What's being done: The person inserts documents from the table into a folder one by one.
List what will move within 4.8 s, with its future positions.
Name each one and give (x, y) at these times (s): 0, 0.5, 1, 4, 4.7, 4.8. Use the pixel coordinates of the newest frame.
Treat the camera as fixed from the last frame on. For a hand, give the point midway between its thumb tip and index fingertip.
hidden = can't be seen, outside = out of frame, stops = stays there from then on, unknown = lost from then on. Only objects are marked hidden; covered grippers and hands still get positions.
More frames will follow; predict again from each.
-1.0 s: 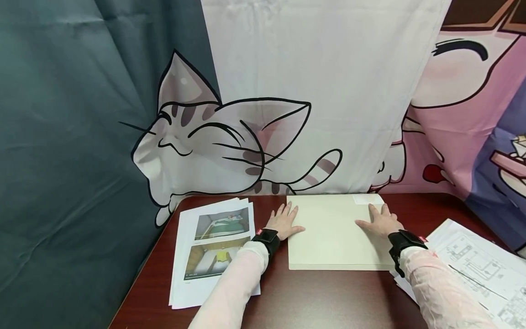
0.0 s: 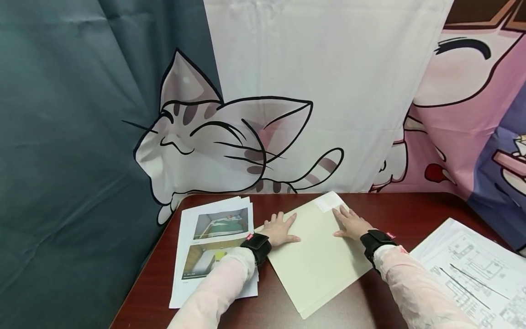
cream folder with metal clip: (316, 249) (320, 249) (329, 255) (324, 258) stops
stack of technical drawings: (471, 277) (471, 277) (471, 277) (441, 267) (438, 262) (437, 260)
drawing sheet with two black lines: (473, 278) (473, 278) (473, 278) (439, 263) (429, 250) (427, 249)
left hand: (291, 226) (291, 228) (296, 248) unknown
right hand: (327, 223) (321, 234) (322, 237) (412, 257) (406, 244) (383, 237)

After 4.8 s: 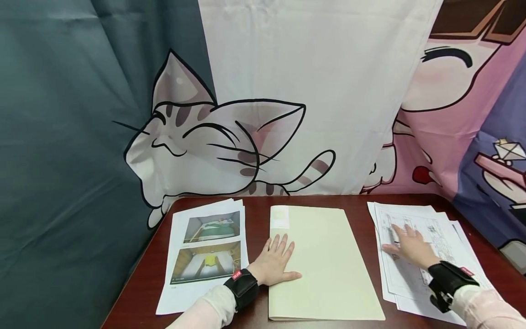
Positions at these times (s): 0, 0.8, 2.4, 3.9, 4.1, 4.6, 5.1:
cream folder with metal clip: (318, 260) (318, 260) (314, 252) (284, 255) stops
left hand: (290, 258) (304, 268) (304, 254) (210, 233) (207, 239) (220, 257) (256, 245)
right hand: (374, 237) (334, 244) (330, 252) (335, 254) (336, 253) (330, 250) (329, 251)

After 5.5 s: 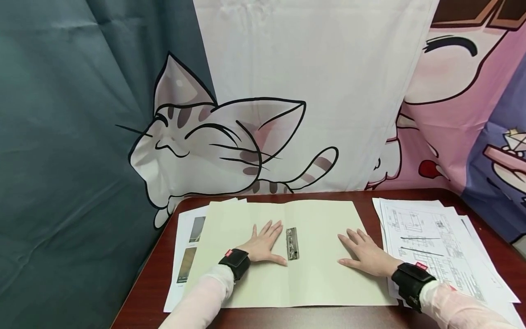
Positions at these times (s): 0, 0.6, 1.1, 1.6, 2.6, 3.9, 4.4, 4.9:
right hand: (333, 248) (300, 242) (282, 244) (282, 245) (283, 245) (283, 240) (279, 236) (283, 241)

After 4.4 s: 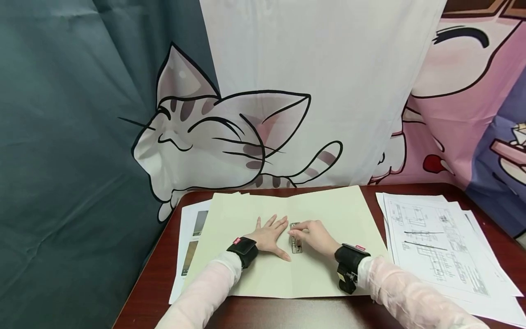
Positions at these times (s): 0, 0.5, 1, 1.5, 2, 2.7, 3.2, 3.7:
right hand: (282, 231) (287, 235) (293, 237) stops

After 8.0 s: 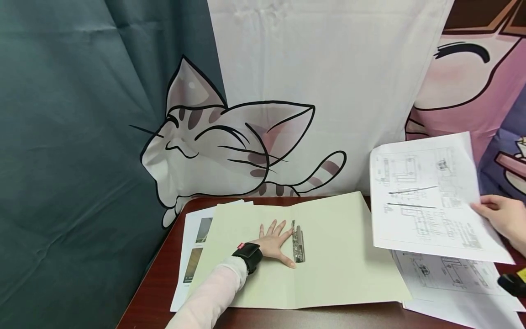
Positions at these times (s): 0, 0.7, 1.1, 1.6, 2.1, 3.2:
drawing sheet with two black lines: hidden (351, 230) (344, 236) (340, 245) stops

